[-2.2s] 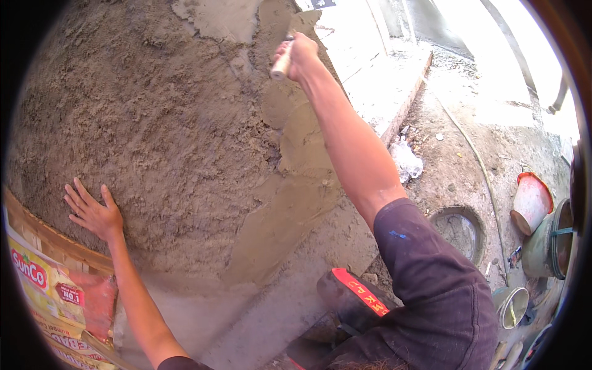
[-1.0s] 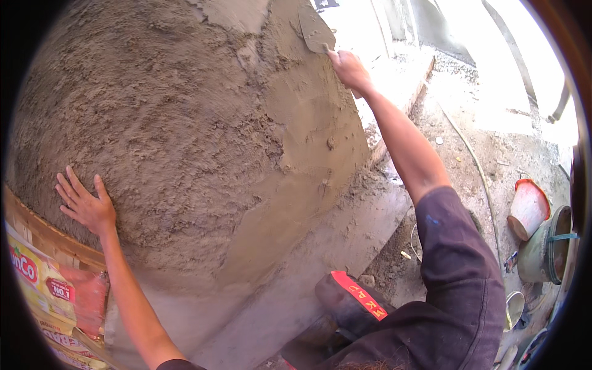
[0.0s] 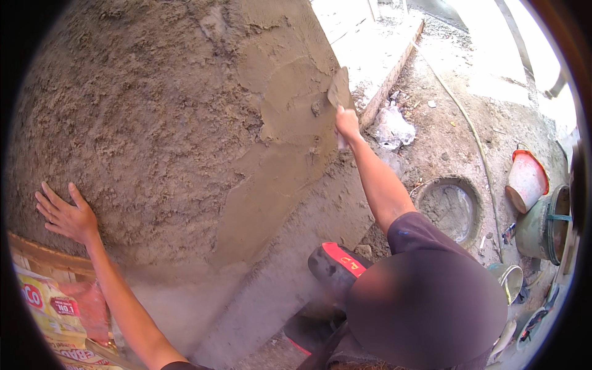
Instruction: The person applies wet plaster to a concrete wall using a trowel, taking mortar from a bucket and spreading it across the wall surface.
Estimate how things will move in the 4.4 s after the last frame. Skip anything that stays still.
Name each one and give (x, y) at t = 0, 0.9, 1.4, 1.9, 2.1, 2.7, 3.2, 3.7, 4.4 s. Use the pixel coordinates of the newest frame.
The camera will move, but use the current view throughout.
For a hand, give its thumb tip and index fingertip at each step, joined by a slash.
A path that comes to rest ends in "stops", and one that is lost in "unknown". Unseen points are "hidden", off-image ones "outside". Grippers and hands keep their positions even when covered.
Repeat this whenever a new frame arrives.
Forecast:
steel trowel with wooden handle: (340, 97) (476, 199) (454, 220) (444, 222) (454, 229) (438, 253) (318, 186) (241, 170) (383, 255)
right hand: (340, 105)/(339, 118) (488, 203)/(490, 203) (455, 231)/(459, 228) (446, 246)/(448, 254) (441, 252)/(445, 260) (387, 244)/(383, 256) (288, 190)/(293, 204) (251, 171)/(233, 177) (390, 278)/(395, 277)

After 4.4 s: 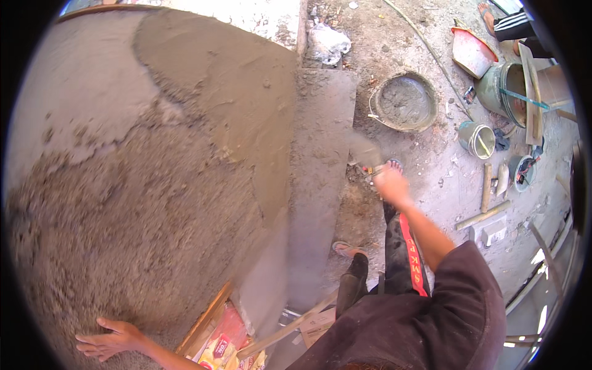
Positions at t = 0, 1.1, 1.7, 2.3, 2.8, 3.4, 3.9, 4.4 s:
steel trowel with wooden handle: (370, 159) (405, 110) (415, 138) (435, 188) (314, 140) (229, 173) (203, 141) (211, 163)
left hand: (97, 315)/(77, 335) (84, 306)/(68, 334) (93, 282)/(71, 307) (96, 292)/(72, 310) (94, 288)/(66, 306) (103, 288)/(75, 308) (101, 291)/(76, 311) unknown
right hand: (382, 173)/(385, 169) (405, 129)/(407, 131) (400, 156)/(399, 160) (417, 201)/(416, 202) (278, 164)/(283, 173) (242, 169)/(227, 182) (213, 146)/(223, 152) (224, 162)/(210, 181)

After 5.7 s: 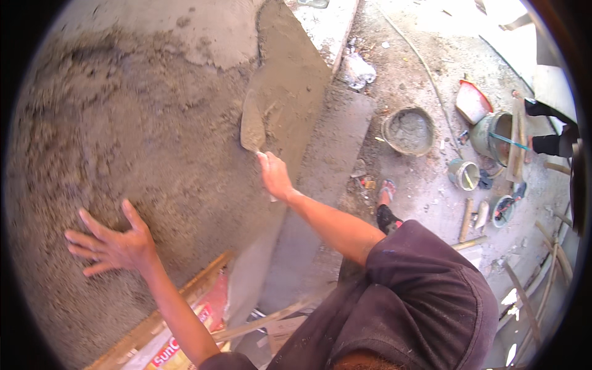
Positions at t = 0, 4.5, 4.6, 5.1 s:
steel trowel with wooden handle: (254, 139) (409, 131) (391, 141) (330, 172)
right hand: (262, 154)/(266, 158) (428, 134)/(430, 127) (413, 142)/(417, 134) (333, 151)/(335, 144)

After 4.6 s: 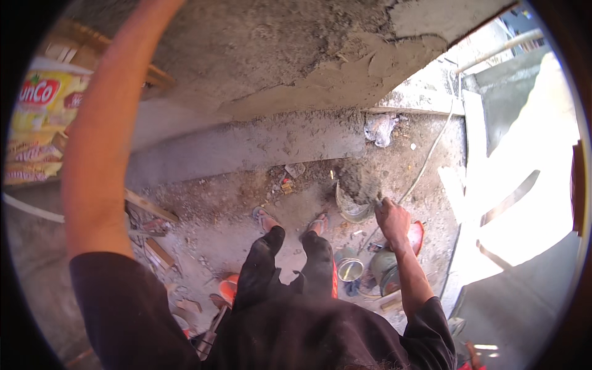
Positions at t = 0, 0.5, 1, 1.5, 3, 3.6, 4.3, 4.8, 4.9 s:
steel trowel with wooden handle: (368, 189) (321, 143) (328, 109) (329, 91) (358, 214) (368, 197) (361, 69) (369, 73) (377, 73)
left hand: outside (254, 309)/(238, 310) (279, 293)/(273, 293) (271, 300)/(269, 300) (296, 258)/(287, 246) (289, 252)/(276, 247) (301, 309)/(289, 306) (277, 301)/(268, 302) (281, 299)/(271, 300)
right hand: (378, 210)/(386, 210) (347, 136)/(352, 137) (339, 118)/(340, 110) (338, 101)/(341, 95) (363, 229)/(367, 227) (385, 211)/(392, 208) (388, 97)/(388, 85) (374, 88)/(379, 84) (391, 86)/(394, 82)

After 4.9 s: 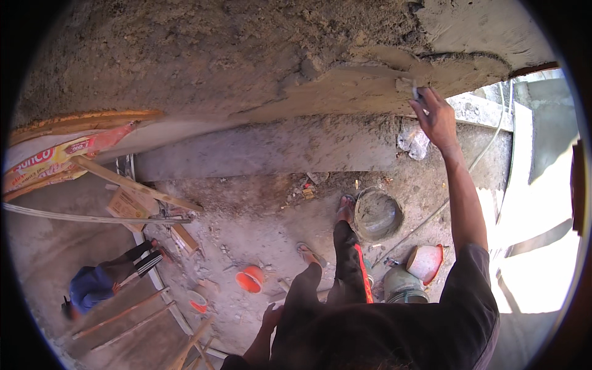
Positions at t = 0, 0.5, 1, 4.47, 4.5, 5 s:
steel trowel with wooden handle: (400, 81) (354, 86) (388, 82) (271, 116) (277, 112) (286, 243)
dark mortar bucket with wire handle: (377, 215) (377, 215) (377, 215) (270, 285) (271, 284) (263, 280)
left hand: (282, 305)/(274, 302) (287, 301)/(279, 299) (284, 297)/(277, 293) (283, 309)/(286, 306) (285, 308)/(288, 304) (286, 298)/(291, 295)
right hand: (417, 102)/(422, 96) (376, 116)/(376, 106) (401, 99)/(408, 97) (320, 165)/(338, 166) (314, 135)/(338, 135) (304, 234)/(303, 229)

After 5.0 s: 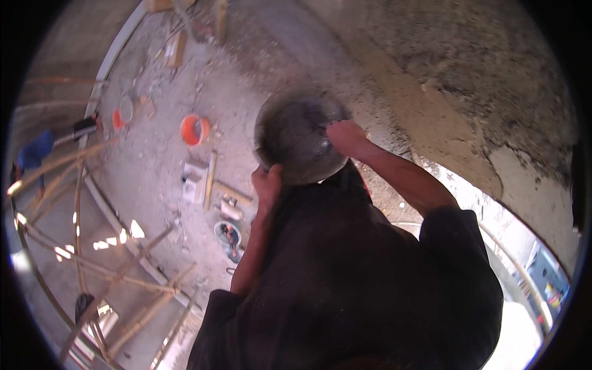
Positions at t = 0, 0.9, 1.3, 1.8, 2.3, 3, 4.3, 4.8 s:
steel trowel with wooden handle: (316, 129) (308, 150) (423, 77) (401, 83) (421, 98) (388, 121) (293, 105) (383, 79)
dark mortar bucket with wire handle: (302, 135) (283, 133) (276, 137) (285, 130) (304, 132) (308, 122) (256, 102) (260, 99)
left hand: (277, 166)/(278, 167) (269, 170)/(272, 170) (261, 177)/(262, 177) (254, 177)/(253, 174) (261, 175)/(261, 172) (276, 154)/(276, 157) (233, 135)/(234, 139) (236, 142)/(237, 140)
right hand: (339, 137)/(339, 133) (338, 154)/(345, 151) (433, 93)/(434, 101) (397, 100)/(403, 99) (414, 108)/(420, 111) (399, 142)/(407, 143) (322, 118)/(330, 121) (391, 98)/(396, 95)

